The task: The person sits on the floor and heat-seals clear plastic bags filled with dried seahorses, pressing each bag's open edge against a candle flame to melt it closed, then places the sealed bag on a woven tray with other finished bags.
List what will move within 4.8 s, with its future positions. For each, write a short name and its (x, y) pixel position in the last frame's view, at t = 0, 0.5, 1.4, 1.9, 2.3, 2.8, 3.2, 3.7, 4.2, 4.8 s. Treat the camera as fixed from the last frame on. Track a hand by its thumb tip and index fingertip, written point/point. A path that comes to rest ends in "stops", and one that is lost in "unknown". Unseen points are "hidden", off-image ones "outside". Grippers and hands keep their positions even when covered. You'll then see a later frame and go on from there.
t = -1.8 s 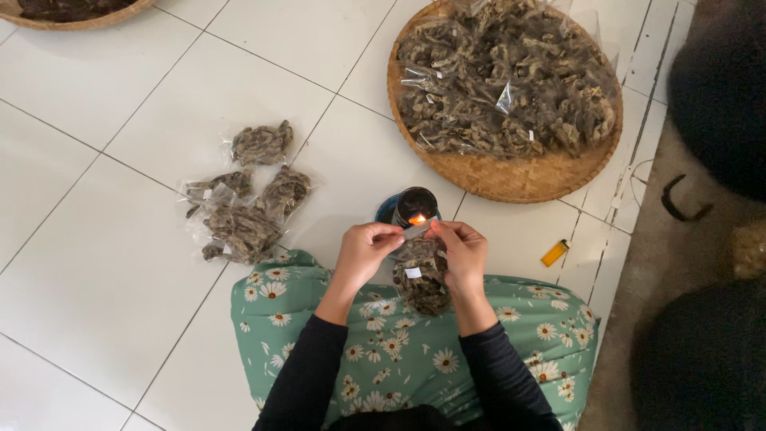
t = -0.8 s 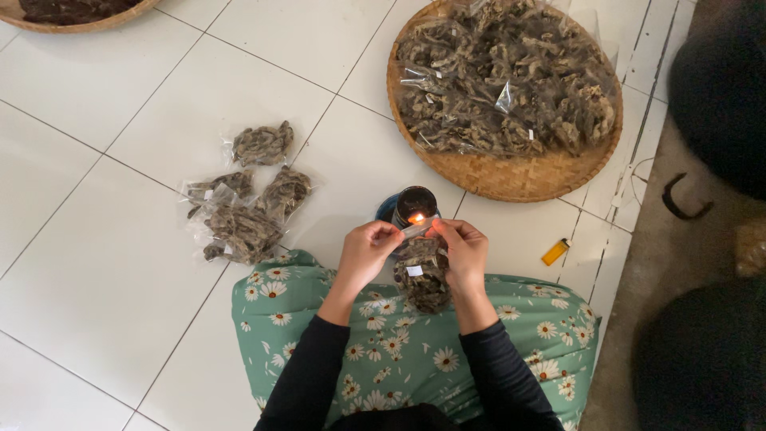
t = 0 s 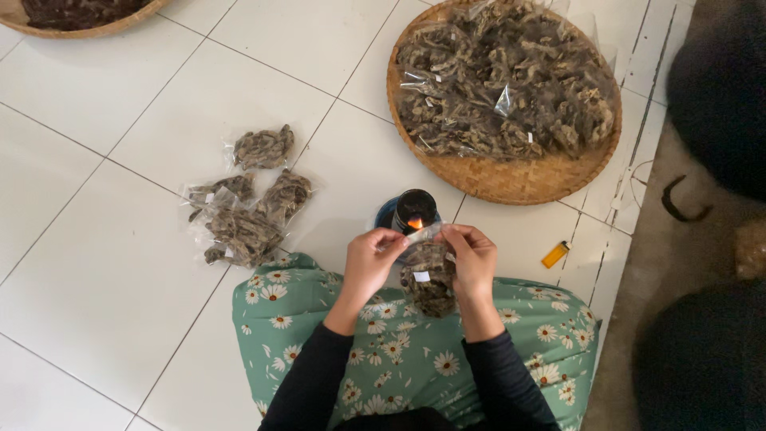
clear bag of dried seahorses: (429, 275) (514, 352) (442, 286) (426, 272) (425, 271) (425, 270) (425, 270) (427, 269) (433, 273) (454, 277)
left hand: (406, 240)/(403, 239) (479, 340)/(472, 336) (418, 251)/(415, 252) (402, 234)/(401, 236) (402, 233)/(400, 235) (401, 231)/(400, 233) (402, 231)/(400, 232) (404, 229)/(396, 230) (409, 240)/(405, 237) (429, 259)/(429, 259)
right hand: (448, 228)/(446, 228) (553, 334)/(555, 330) (456, 235)/(453, 236) (440, 220)/(438, 223) (440, 220)/(439, 221) (440, 218)/(439, 221) (441, 219)/(440, 220) (444, 218)/(443, 218) (452, 224)/(449, 223) (483, 244)/(485, 243)

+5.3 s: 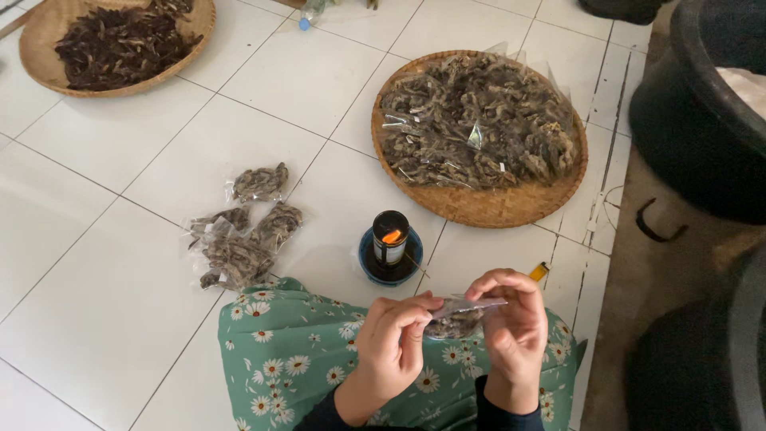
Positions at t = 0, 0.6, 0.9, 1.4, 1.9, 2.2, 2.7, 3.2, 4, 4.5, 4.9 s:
clear bag of dried seahorses: (455, 320) (467, 332) (466, 322) (449, 310) (450, 314) (450, 315) (450, 314) (450, 315) (419, 310) (404, 304) (398, 295)
left hand: (425, 311)/(425, 312) (440, 323)/(439, 325) (429, 309)/(428, 312) (414, 301)/(413, 303) (413, 301)/(413, 306) (413, 305)/(412, 308) (416, 304)/(415, 307) (421, 299)/(421, 302) (398, 273)/(398, 270) (391, 260)/(391, 259) (374, 250)/(376, 253)
right hand: (498, 336)/(501, 281) (483, 324)/(492, 305) (545, 349)/(549, 265) (665, 288)/(665, 287) (538, 276)/(536, 273) (516, 283)/(529, 275) (525, 281)/(527, 277) (488, 288)/(482, 282) (425, 275)/(425, 269) (416, 262)/(410, 261) (410, 249)/(406, 248)

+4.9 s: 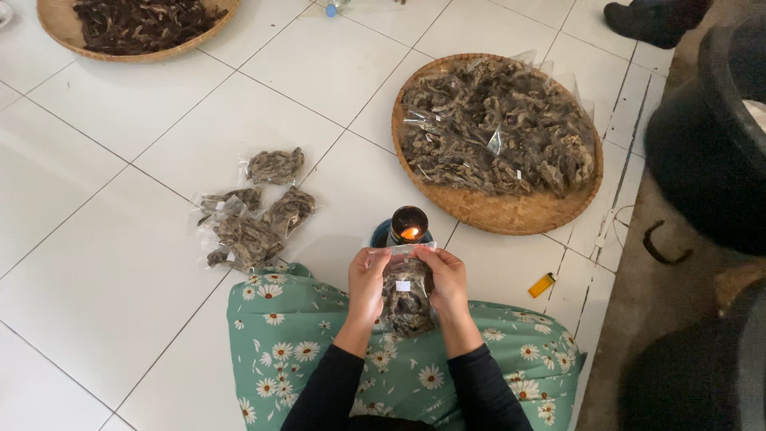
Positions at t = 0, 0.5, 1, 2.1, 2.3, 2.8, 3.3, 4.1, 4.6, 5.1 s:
clear bag of dried seahorses: (407, 293) (404, 289) (408, 288) (413, 288) (413, 288) (414, 286) (415, 286) (419, 285) stops
right hand: (421, 249)/(418, 248) (420, 243)/(419, 246) (424, 243)/(421, 244) (429, 240)/(428, 246) (428, 240)/(427, 244) (429, 241)/(427, 243) (428, 239)/(428, 243) (434, 238)/(434, 241) (437, 238)/(437, 242) (440, 239)/(441, 243)

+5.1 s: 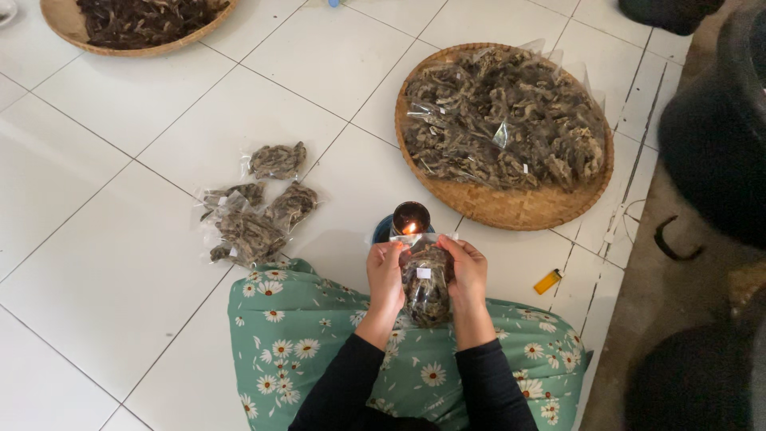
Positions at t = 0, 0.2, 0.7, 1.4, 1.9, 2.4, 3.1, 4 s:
clear bag of dried seahorses: (426, 281) (426, 280) (425, 278) (433, 277) (439, 278) stops
left hand: (398, 235)/(398, 239) (398, 234)/(399, 238) (393, 231)/(396, 236) (403, 229)/(406, 234) (410, 229)/(413, 232) stops
right hand: (443, 235)/(445, 238) (444, 234)/(446, 238) (441, 231)/(442, 234) (453, 230)/(455, 233) (460, 232)/(461, 233) stops

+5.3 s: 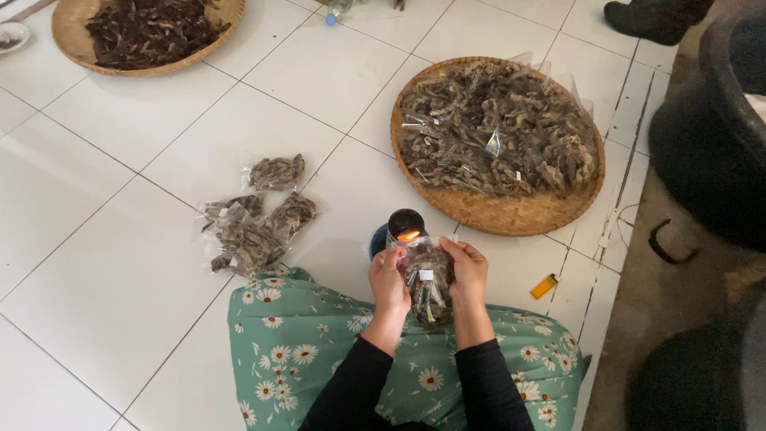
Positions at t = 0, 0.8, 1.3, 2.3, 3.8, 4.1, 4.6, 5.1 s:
clear bag of dried seahorses: (427, 283) (420, 282) (421, 297) (459, 324) (394, 332) (296, 280) (277, 203) (269, 210)
left hand: (394, 238)/(396, 242) (383, 243)/(384, 244) (374, 276)/(376, 274) (463, 322)/(454, 289) (353, 329)/(363, 313) (249, 267)/(253, 260) (227, 174)/(230, 162) (205, 184)/(205, 201)
right hand: (443, 234)/(447, 236) (433, 234)/(433, 236) (444, 268)/(445, 268) (492, 315)/(502, 313) (414, 325)/(417, 322) (498, 247)/(486, 259) (517, 227)/(527, 217) (516, 193)/(535, 186)

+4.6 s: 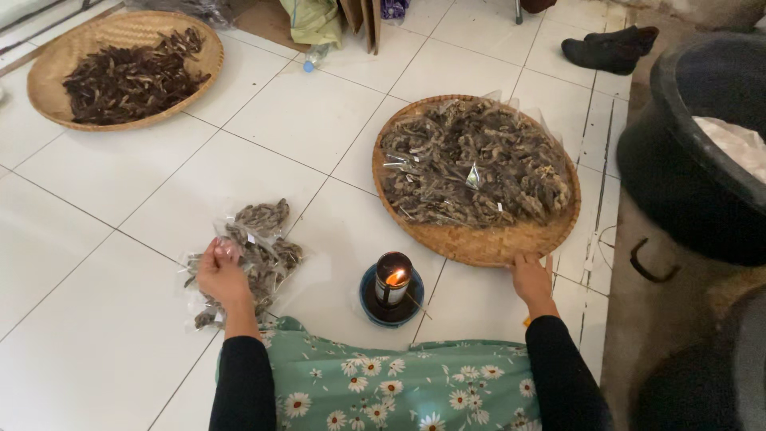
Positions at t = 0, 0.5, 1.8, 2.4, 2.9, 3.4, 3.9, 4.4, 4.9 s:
clear bag of dried seahorses: hidden (525, 214) (469, 367) (442, 389) (440, 401) (422, 373) (412, 378) (410, 370) (417, 364)
left hand: (210, 230)/(212, 218) (187, 241)/(188, 258) (469, 390)/(457, 345) (434, 407)/(435, 376) (442, 417)/(441, 364) (410, 367)/(415, 357) (387, 358)/(398, 357) (407, 352)/(403, 349) (407, 344)/(407, 345)
right hand: (501, 256)/(510, 246) (496, 224)/(513, 216) (496, 368)/(497, 356) (473, 421)/(458, 396) (448, 397)/(440, 381) (440, 372)/(437, 365) (427, 370)/(421, 349) (419, 350)/(417, 351) (432, 335)/(424, 341)

